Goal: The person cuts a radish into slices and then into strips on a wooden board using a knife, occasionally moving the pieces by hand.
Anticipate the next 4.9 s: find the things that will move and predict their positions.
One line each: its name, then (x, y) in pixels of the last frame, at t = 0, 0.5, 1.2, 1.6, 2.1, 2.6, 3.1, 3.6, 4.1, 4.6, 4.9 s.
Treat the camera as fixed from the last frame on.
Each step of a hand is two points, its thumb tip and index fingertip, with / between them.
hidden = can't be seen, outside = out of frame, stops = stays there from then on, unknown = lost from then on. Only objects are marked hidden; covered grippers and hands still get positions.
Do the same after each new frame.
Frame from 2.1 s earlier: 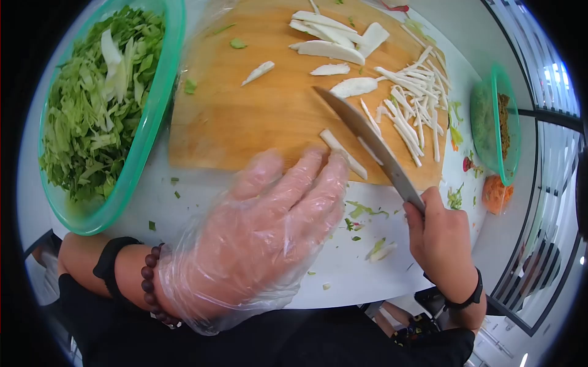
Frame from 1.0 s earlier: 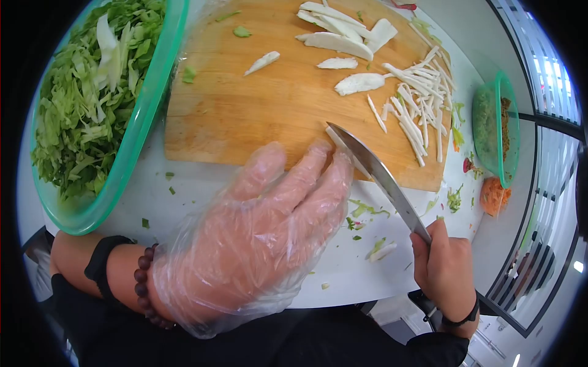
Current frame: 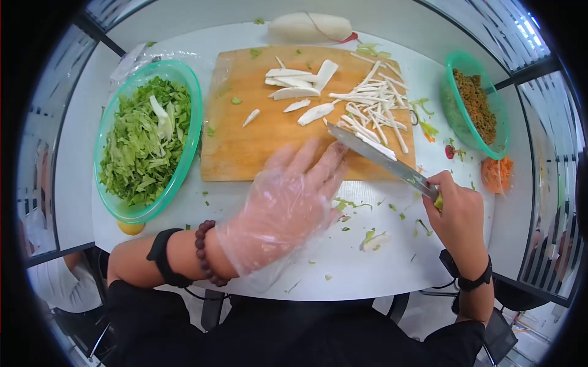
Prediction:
kitchen knife with green handle: (395, 167) (428, 176) (447, 178) (438, 183) (417, 174) (358, 173) (345, 174) (332, 170) (344, 169) (334, 168) (345, 162)
narrow white radish piece: (364, 139) (354, 139) (341, 138) stops
oval white radish slice: (316, 114) (316, 114) (321, 109) (309, 160) (315, 169) (316, 159) stops
left hand: (325, 210)/(338, 167) (389, 185)/(398, 152) (308, 120)/(312, 106) (293, 171)/(285, 148) (313, 170)/(312, 152) (287, 205)/(313, 159) (287, 208)/(313, 161) (292, 220)/(311, 167) stops
right hand: (425, 195)/(435, 186) (451, 187)/(453, 182) (458, 206)/(467, 210) (449, 210)/(459, 213) (435, 206)/(447, 210) (388, 215)/(395, 205) (374, 213)/(386, 206) (379, 213)/(379, 199) (378, 210)/(389, 204) (364, 204)/(378, 200) (370, 203)/(389, 199)

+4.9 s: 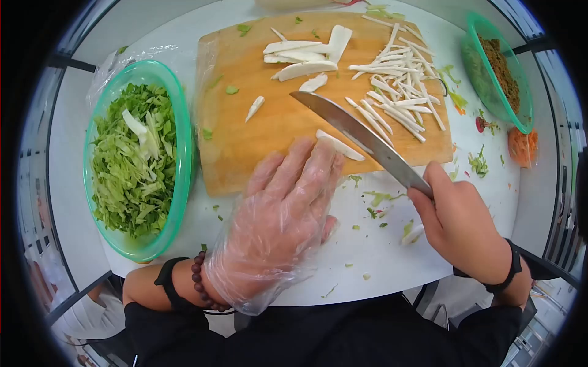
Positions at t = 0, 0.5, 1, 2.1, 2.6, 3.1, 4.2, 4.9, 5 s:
kitchen knife with green handle: (377, 149) (380, 165) (361, 140) (444, 170) (453, 149) (439, 154) hidden (372, 190) (372, 190)
oval white radish slice: (340, 146) (341, 149) (330, 135) hidden (360, 124) stops
small pointed radish sliver: (254, 107) (254, 107) (254, 107) (254, 107) (284, 125) (319, 147) (330, 150) stops
left hand: (322, 222)/(337, 160) (318, 223)/(336, 160) (319, 220)/(339, 159) (416, 173)/(410, 124) (262, 116)/(259, 91) (304, 155)/(320, 116) (288, 196)/(302, 167) (291, 200)/(313, 148) (290, 200)/(312, 148)
right hand: (410, 197)/(431, 191) (416, 209)/(431, 205) (401, 180)/(419, 173) (470, 181)/(473, 180) (465, 195)/(476, 199) (458, 204)/(468, 206) unknown

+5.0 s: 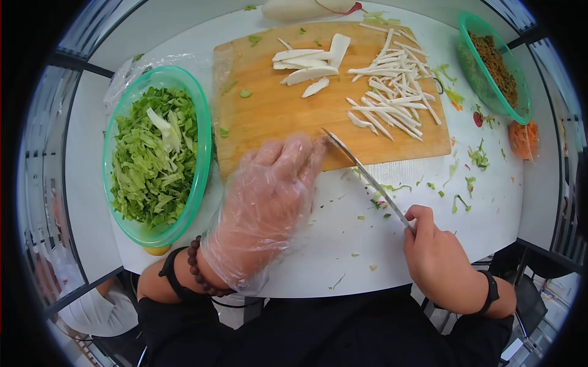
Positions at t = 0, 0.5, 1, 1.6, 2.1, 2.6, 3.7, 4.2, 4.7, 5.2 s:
kitchen knife with green handle: (375, 183) (383, 186) (386, 183) (378, 174) (409, 161) (446, 172) (480, 157) (454, 152) (462, 124) (383, 151)
small pointed radish sliver: (336, 142) (334, 142) (334, 143) (335, 137) (337, 134) hidden (350, 129) stops
long curved radish slice: (311, 73) (311, 73) (311, 73) (311, 73) (311, 73) (311, 73) (332, 127) (313, 128) (319, 144) (312, 145)
left hand: (299, 192)/(318, 143) (299, 182)/(317, 143) (295, 184)/(313, 143) (296, 183)/(313, 143) (310, 186)/(328, 133) (389, 189)/(411, 151) (309, 144)/(296, 127) (327, 150)/(311, 116) (312, 149)/(302, 135) (308, 210)/(318, 169)
right hand: (405, 238)/(413, 221) (419, 238)/(424, 220) (419, 230)/(423, 215) (423, 220)/(423, 208) (432, 204)/(440, 192) (460, 192)/(472, 173) (473, 213)/(482, 175) (488, 205)/(500, 182) (488, 188)/(500, 188) (433, 188)/(456, 187)

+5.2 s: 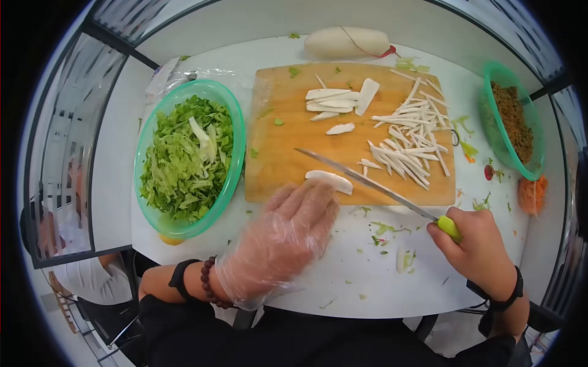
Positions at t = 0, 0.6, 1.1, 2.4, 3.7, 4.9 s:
kitchen knife with green handle: (390, 195) (358, 201) (355, 210) (350, 205) (370, 175) (354, 190)
long curved radish slice: (329, 180) (335, 185) (339, 189) (343, 186) (337, 184) (333, 181)
left hand: (315, 235)/(330, 203) (312, 241)/(328, 209) (312, 244)/(327, 215) (312, 249)/(329, 222) (310, 239)/(326, 215) (308, 242)/(326, 217)
right hand: (428, 234)/(451, 236) (411, 236)/(426, 219) (408, 248)/(424, 231) (410, 241)/(420, 223) (409, 225)/(425, 217) (399, 219)/(418, 213)

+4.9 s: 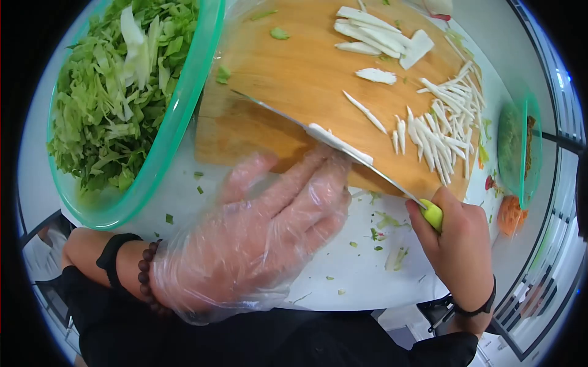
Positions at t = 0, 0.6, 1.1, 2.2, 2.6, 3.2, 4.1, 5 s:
kitchen knife with green handle: (358, 160) (365, 185) (417, 190) (513, 217) (506, 220) (501, 212) (449, 184) (367, 199)
long curved radish slice: (340, 144) (363, 195) hidden hidden hidden hidden hidden hidden
wide rectangular radish slice: (416, 49) (416, 49) (416, 49) (416, 49) (441, 61) (489, 94) (359, 177) (358, 172)
left hand: (292, 232)/(327, 200) (299, 286)/(344, 272) (334, 281)/(426, 263) (460, 366)/(463, 362) (498, 183)/(503, 161) (519, 83)/(511, 51) (316, 208)/(369, 179) (312, 240)/(328, 218)
right hand: (410, 215)/(435, 215) (397, 253)/(418, 259) (439, 245)/(463, 255) (496, 245)/(484, 247) (493, 246)/(478, 245) (483, 245)/(472, 245) (450, 250)/(457, 254) (405, 248)/(430, 244)

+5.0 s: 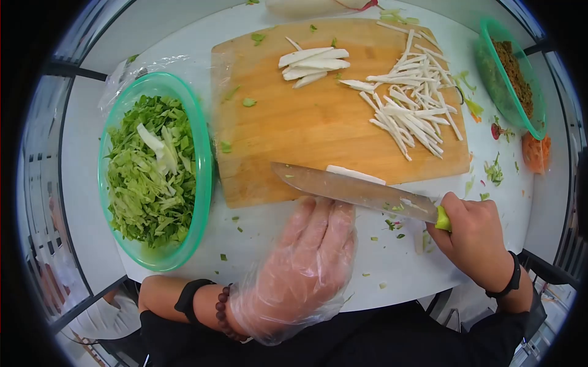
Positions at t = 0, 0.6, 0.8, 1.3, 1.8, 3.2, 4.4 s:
kitchen knife with green handle: (377, 197) (382, 200) (383, 203) (373, 194) (384, 188) (382, 178) (382, 186)
right hand: (428, 229)/(448, 217) (437, 236)/(454, 220) (438, 238)/(454, 220) (426, 228)/(443, 214) (428, 226)/(448, 226) (422, 216)/(447, 225) (422, 222)/(446, 232)

